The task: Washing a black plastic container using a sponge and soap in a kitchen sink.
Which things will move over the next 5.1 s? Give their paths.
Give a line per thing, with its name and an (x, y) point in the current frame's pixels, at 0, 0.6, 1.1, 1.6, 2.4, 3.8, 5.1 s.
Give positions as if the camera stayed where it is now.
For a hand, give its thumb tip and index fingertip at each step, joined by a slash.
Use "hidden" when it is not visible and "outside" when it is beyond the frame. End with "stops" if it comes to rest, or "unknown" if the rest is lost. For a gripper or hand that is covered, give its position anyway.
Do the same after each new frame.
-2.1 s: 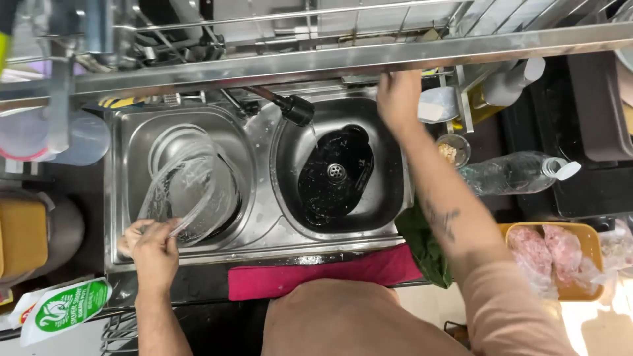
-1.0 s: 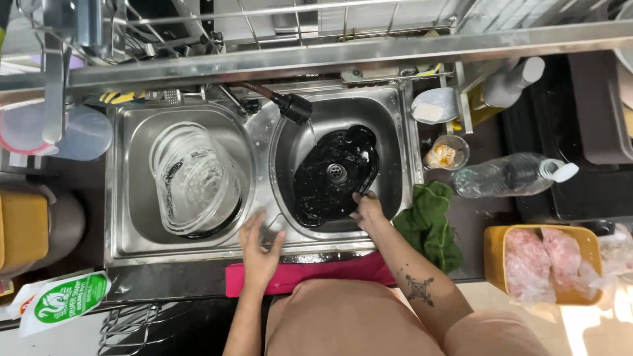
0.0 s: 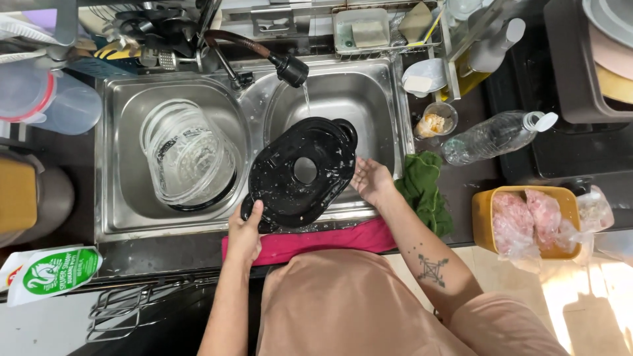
black oval plastic lid with center hole: (303, 172) (302, 164) (314, 166) (326, 169) (292, 163) (298, 159) (326, 184)
left hand: (260, 199)/(260, 202) (255, 194)/(254, 196) (279, 202)/(278, 190) (299, 218)/(301, 193) (246, 197)/(245, 196) (252, 194)/(252, 193) (299, 234)/(319, 223)
right hand: (370, 161)/(359, 161) (356, 162)/(351, 162) (356, 163)/(348, 164) (352, 162)/(345, 162) (373, 160)/(366, 159) (303, 206)/(301, 210) (314, 155)/(311, 153)

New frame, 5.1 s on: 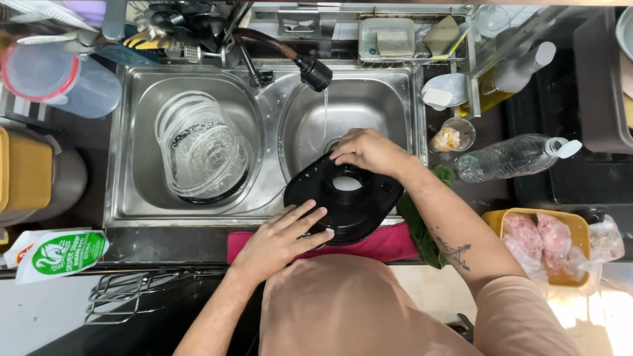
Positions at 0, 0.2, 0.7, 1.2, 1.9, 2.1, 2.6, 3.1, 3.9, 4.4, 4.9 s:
black oval plastic lid with center hole: (344, 196) (351, 189) (315, 144) (302, 132) (309, 116) (306, 111) (314, 131) (319, 127) (301, 125) (309, 142) (301, 132)
left hand: (315, 244)/(335, 235) (309, 229)/(332, 226) (277, 175)/(275, 173) (266, 165)/(268, 165) (284, 146)/(290, 153) (283, 145)/(287, 152) (279, 148)/(281, 152) (274, 150)/(277, 153) (278, 153)/(282, 167) (279, 162)/(283, 172) (265, 148)/(268, 156)
right hand: (332, 164)/(330, 162) (374, 127)/(374, 128) (422, 102)/(427, 102) (301, 68)/(297, 86) (300, 119)/(323, 115) (303, 135)/(307, 141) (306, 136)/(302, 138) (286, 155)/(283, 155) (308, 175)/(306, 177) (341, 148)/(335, 137) (337, 145)/(331, 129)

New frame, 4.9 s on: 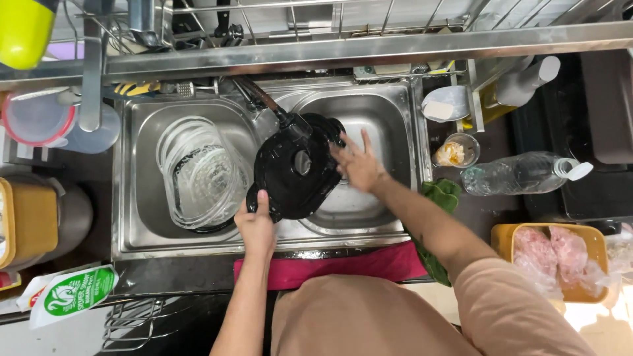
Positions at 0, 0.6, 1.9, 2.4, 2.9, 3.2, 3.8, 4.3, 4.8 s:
black oval plastic lid with center hole: (300, 165) (304, 162) (297, 175) (316, 168) (319, 174) (323, 172) (304, 165) (313, 175) (306, 165)
left hand: (264, 186)/(268, 192) (282, 193)/(288, 204) (254, 202)/(258, 205) (277, 195)/(283, 200) (279, 198)/(285, 203) (282, 194)/(287, 198) (266, 183)/(269, 187) (276, 192)/(278, 200) (271, 182)/(276, 194)
right hand: (338, 169)/(331, 153) (311, 215)/(298, 205) (345, 156)/(328, 148) (290, 195)/(289, 197) (288, 164)/(288, 164) (285, 165)/(285, 168) (349, 162)/(345, 150) (330, 139)/(332, 126) (333, 179)/(352, 150)

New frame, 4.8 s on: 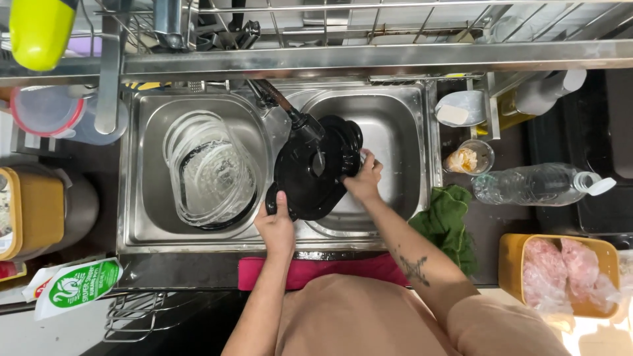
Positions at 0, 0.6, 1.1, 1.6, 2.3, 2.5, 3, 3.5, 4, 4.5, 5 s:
black oval plastic lid with center hole: (315, 166) (333, 150) (324, 145) (332, 168) (325, 168) (329, 167) (330, 166) (334, 169) (340, 154) (332, 175) (304, 182)
flexible faucet spout with black spray head: (308, 129) (308, 129) (308, 129) (307, 129) (296, 129) (294, 133) (303, 134) stops
left hand: (281, 183)/(286, 196) (292, 171)/(294, 179) (271, 172)/(278, 176) (289, 181)/(290, 185) (285, 183)/(288, 185) (285, 181)/(288, 183) (288, 181)/(292, 184) (299, 173)/(301, 179) (318, 149)/(306, 155) (300, 166)/(295, 172) (270, 185)/(274, 192)
right hand: (342, 180)/(362, 151) (304, 163)/(294, 154) (339, 158)/(344, 142) (321, 130)/(312, 126) (288, 131)/(289, 112) (302, 132)/(287, 112) (321, 165)/(329, 153) (317, 149)/(323, 140) (325, 193)/(328, 194) (372, 158)/(380, 154) (335, 165)/(338, 148)

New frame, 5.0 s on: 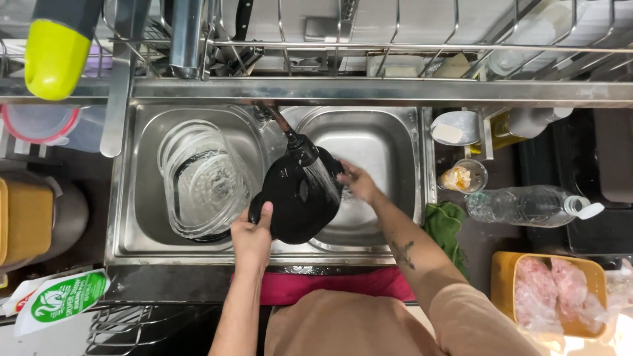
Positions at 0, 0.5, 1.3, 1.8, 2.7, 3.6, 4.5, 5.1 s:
black oval plastic lid with center hole: (301, 195) (341, 163) (330, 188) (311, 180) (354, 192) (346, 193) (351, 206) (353, 207)
small white soap bar: (446, 133) (446, 133) (446, 133) (446, 133) hidden (401, 152) (379, 168) (372, 166)
left hand: (268, 198)/(271, 205) (318, 159)/(307, 162) (309, 203)/(303, 200) (290, 203)/(289, 198) (300, 215)/(300, 212) (293, 224)/(294, 221) (294, 240)/(294, 237) (294, 242)/(294, 241)
right hand: (332, 178)/(335, 161) (351, 195)/(360, 192) (275, 127)/(273, 125) (302, 118)/(311, 104) (445, 132)/(444, 133) (404, 162)/(402, 145) (382, 176)/(384, 166) (372, 182)/(371, 166)

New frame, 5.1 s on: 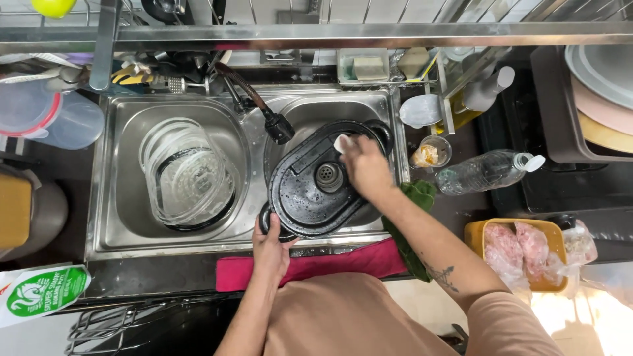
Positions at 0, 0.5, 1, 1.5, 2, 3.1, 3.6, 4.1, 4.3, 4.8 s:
black oval plastic lid with center hole: (326, 178) (326, 186) (321, 183) (326, 173) (335, 163) (322, 161) (323, 162) (330, 164) (322, 157) (324, 194)
small white soap bar: (343, 143) (344, 156) (358, 154) (359, 163) (322, 200) hidden hidden (313, 167) hidden hidden
left hand: (273, 214)/(273, 213) (273, 213)/(274, 212) (279, 213)/(279, 208) (290, 210)/(290, 199) (300, 204)/(298, 190) (273, 198)/(270, 193) (287, 194)/(285, 189) (294, 199)/(294, 193) (273, 189)/(273, 187) (269, 200)/(271, 200)
right hand: (343, 157)/(342, 142) (342, 166)/(343, 145) (359, 162)/(358, 152) (360, 159)/(367, 155) (319, 196)/(329, 190) (362, 161)/(356, 160) (302, 210)/(296, 204) (311, 165)/(310, 160) (309, 213)/(296, 202) (357, 165)/(359, 166)

